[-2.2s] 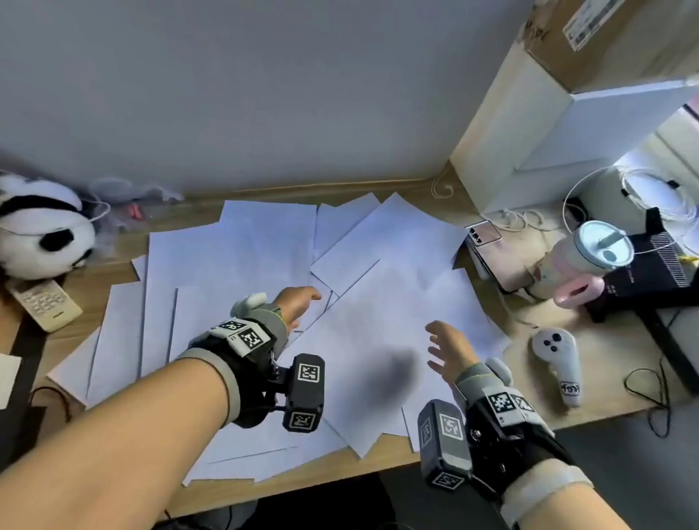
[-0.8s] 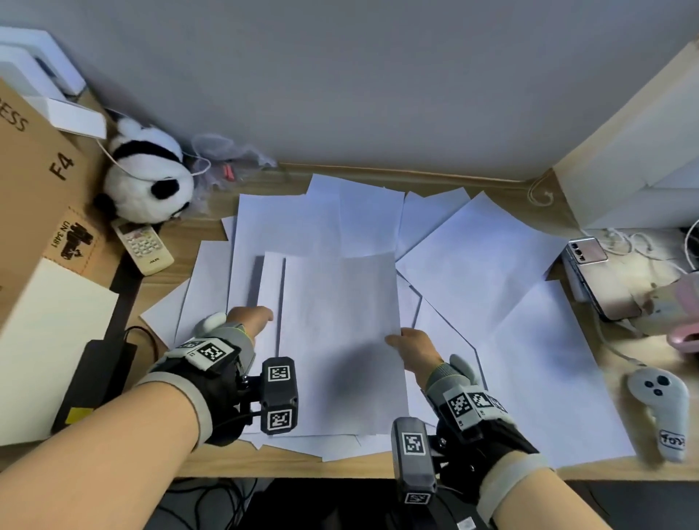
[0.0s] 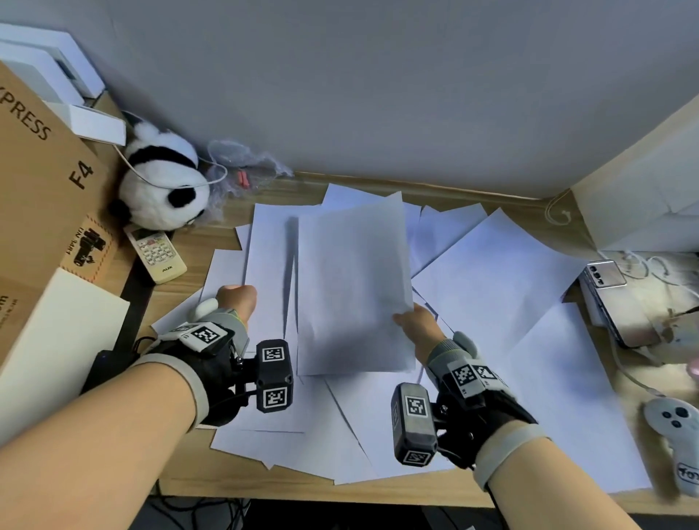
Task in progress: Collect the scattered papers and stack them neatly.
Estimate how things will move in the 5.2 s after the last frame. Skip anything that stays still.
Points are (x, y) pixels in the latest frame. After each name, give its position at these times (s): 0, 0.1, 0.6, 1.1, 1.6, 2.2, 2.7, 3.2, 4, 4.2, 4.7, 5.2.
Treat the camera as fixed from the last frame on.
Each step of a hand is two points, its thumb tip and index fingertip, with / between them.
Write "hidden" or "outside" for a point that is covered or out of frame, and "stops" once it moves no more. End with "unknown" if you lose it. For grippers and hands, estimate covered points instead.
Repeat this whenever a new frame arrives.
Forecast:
stack of white paper: (353, 287) (342, 288) (324, 288) (342, 308) (383, 280) (429, 283) (408, 274) (382, 259) (354, 258) (375, 262) (409, 288) (447, 304)
white paper sheet: (349, 197) (349, 197) (349, 197) (349, 197) (349, 197) (349, 197) (348, 206) (328, 171) hidden hidden hidden hidden
white paper sheet: (497, 284) (497, 284) (497, 284) (497, 284) (497, 284) (497, 284) (497, 284) (497, 284) (497, 284) (504, 276) (520, 281) (513, 326)
left hand: (248, 296)/(252, 296) (247, 296)/(245, 299) (265, 313)/(256, 311) (283, 340)/(286, 331) (334, 304)/(330, 281) (284, 286)/(294, 276) (290, 273)/(304, 269) (306, 263)/(311, 260) (287, 277)/(295, 267) (306, 283)/(314, 272) (339, 305)/(346, 291) (376, 319)/(376, 307)
right hand: (398, 319)/(390, 308) (386, 314)/(379, 304) (377, 317)/(376, 304) (392, 331)/(383, 321) (422, 303)/(422, 290) (470, 321)/(463, 307) (451, 309)/(443, 296) (426, 282)/(417, 276) (454, 303)/(445, 304) (500, 326)/(503, 325) (492, 333)/(498, 340) (502, 373)/(489, 361)

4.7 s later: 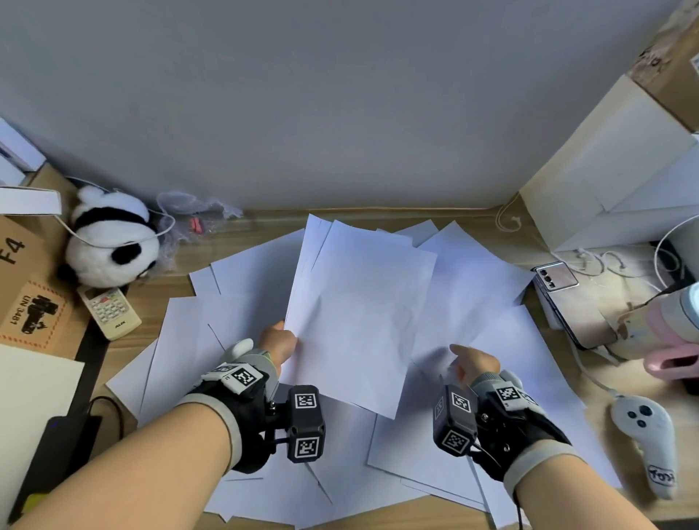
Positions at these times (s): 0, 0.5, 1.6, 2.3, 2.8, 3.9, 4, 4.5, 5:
stack of white paper: (358, 315) (397, 326) (439, 382) (450, 384) (459, 390) (473, 305) (464, 303) (376, 346) (362, 359)
white paper sheet: (470, 293) (467, 340) hidden hidden hidden hidden hidden hidden hidden
white paper sheet: (541, 377) (541, 377) (527, 417) (525, 409) (524, 403) hidden hidden hidden hidden
white paper sheet: hidden hidden hidden hidden hidden hidden hidden (503, 393) (480, 284)
left hand: (289, 340)/(299, 324) (329, 350)/(331, 337) (378, 397)/(383, 374) (381, 396)/(393, 377) (402, 392)/(396, 381) (397, 340)/(404, 328) (394, 333)/(397, 319) (320, 356)/(317, 344) (312, 371)/(320, 371)
right hand: (451, 349)/(455, 355) (461, 389)/(447, 378) (561, 429)/(567, 427) (549, 421)/(553, 430) (559, 406)/(577, 394) (506, 353)/(506, 342) (500, 344)/(501, 333) (552, 397)/(541, 397) (510, 299)/(505, 291)

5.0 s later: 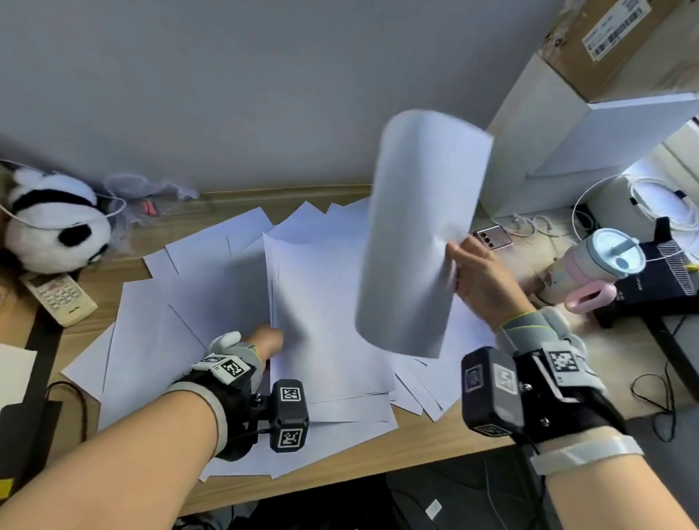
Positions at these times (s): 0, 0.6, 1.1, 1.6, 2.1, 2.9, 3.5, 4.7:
stack of white paper: (325, 322) (333, 326) (345, 256) (327, 255) (338, 305) (303, 306) (291, 336) (282, 324)
white paper sheet: (229, 295) (229, 295) (229, 295) (229, 295) (229, 295) (253, 271) hidden hidden
white paper sheet: hidden (339, 209) (339, 209) (339, 209) (339, 209) (339, 209) (339, 209) (353, 247)
left hand: (279, 338)/(286, 337) (294, 313)/(276, 325) (296, 295)/(294, 288) (288, 286)/(279, 272) (210, 263)/(224, 268) (254, 273)/(244, 290) (247, 357)/(232, 354) (232, 333)/(221, 332)
right hand: (447, 246)/(441, 237) (384, 318)/(382, 322) (373, 266)/(369, 272) (349, 278)/(347, 268) (363, 311)/(366, 315) (344, 315)/(336, 305) (369, 318)/(368, 320) (390, 301)/(376, 295)

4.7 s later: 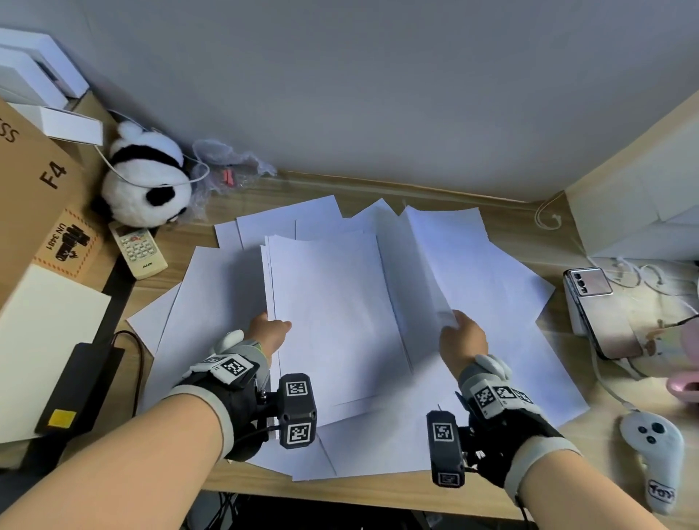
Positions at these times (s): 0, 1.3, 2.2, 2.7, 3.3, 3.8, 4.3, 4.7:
stack of white paper: (333, 326) (340, 318) (374, 332) (391, 342) (390, 348) (402, 350) (395, 356) (372, 356)
white paper sheet: (208, 311) (208, 311) (208, 311) (231, 308) (229, 315) (315, 304) (352, 329) (350, 361)
left hand: (284, 324)/(273, 319) (281, 323)/(276, 314) (325, 325)/(319, 314) (303, 314)/(288, 316) (279, 328)/(258, 315) (363, 323)/(364, 317) (393, 341)/(396, 346) (250, 322)/(228, 317)
right hand: (453, 330)/(437, 319) (460, 358)/(484, 350) (425, 337)/(419, 345) (434, 352)/(435, 349) (433, 361)/(433, 359) (428, 360)/(430, 359) (413, 363)/(421, 361) (425, 368)/(429, 360)

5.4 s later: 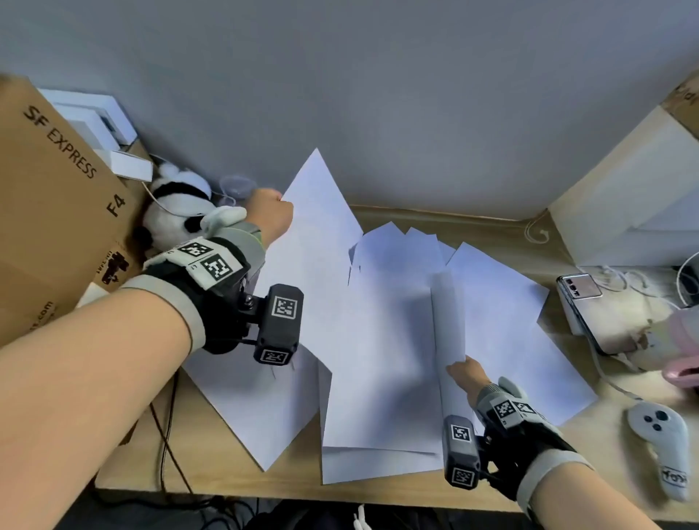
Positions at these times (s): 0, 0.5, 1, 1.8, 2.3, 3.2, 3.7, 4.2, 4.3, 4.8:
stack of white paper: (393, 361) (394, 389) (392, 355) (414, 264) (410, 277) (342, 336) (343, 344) (326, 346) (318, 349) (344, 346)
white paper sheet: (306, 262) (395, 289) (387, 346) hidden hidden hidden hidden hidden hidden hidden
white paper sheet: hidden hidden hidden hidden hidden (429, 308) (440, 254) (389, 316) (370, 328) (344, 341)
left hand: (284, 210)/(282, 219) (329, 266)/(338, 268) (343, 330)/(329, 316) (368, 279)/(366, 268) (372, 289)/(363, 278) (308, 341)/(279, 339) (310, 353)/(281, 350) (304, 316)/(301, 338) (293, 310)/(301, 337) (299, 360)/(295, 352)
right hand: (451, 368)/(451, 358) (451, 361)/(444, 371) (447, 334)/(450, 343) (447, 288)/(448, 278) (432, 300)/(435, 286) (445, 326)/(444, 330) (468, 311)/(474, 309) (391, 370)/(396, 370) (381, 387)/(385, 387) (436, 354)/(433, 376)

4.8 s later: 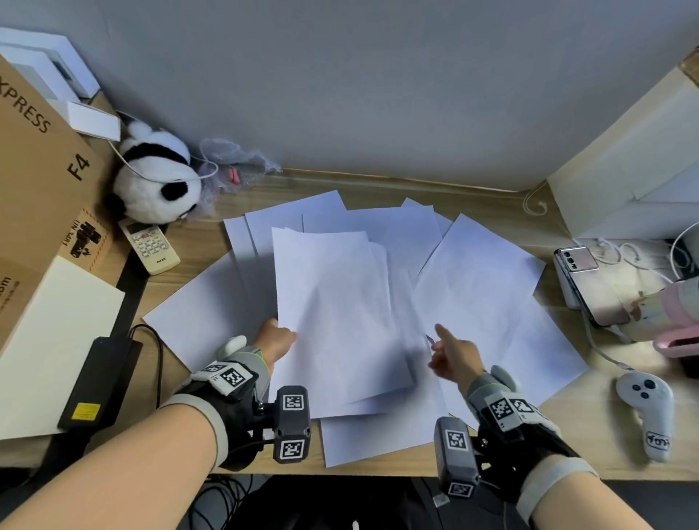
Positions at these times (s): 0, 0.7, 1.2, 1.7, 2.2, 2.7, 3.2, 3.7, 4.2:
stack of white paper: (339, 322) (371, 325) (442, 259) (465, 261) (480, 304) (415, 255) (363, 280) (363, 273) (366, 312)
white paper sheet: (475, 286) (475, 286) (475, 286) (475, 286) (475, 286) (475, 286) (475, 286) (495, 247) (474, 197)
left hand: (292, 337)/(288, 328) (347, 340)/(320, 337) (395, 269)/(380, 257) (414, 254)/(411, 248) (437, 287)/(419, 275) (376, 274)/(357, 270) (325, 294)/(308, 291) (322, 288)/(299, 285) (329, 301)/(322, 309)
right hand: (434, 329)/(431, 351) (412, 335)/(408, 331) (475, 270)/(478, 261) (498, 277)/(489, 286) (507, 327)/(518, 317) (501, 288)/(486, 287) (439, 285)/(446, 287) (546, 266)/(533, 264) (518, 185)/(511, 171)

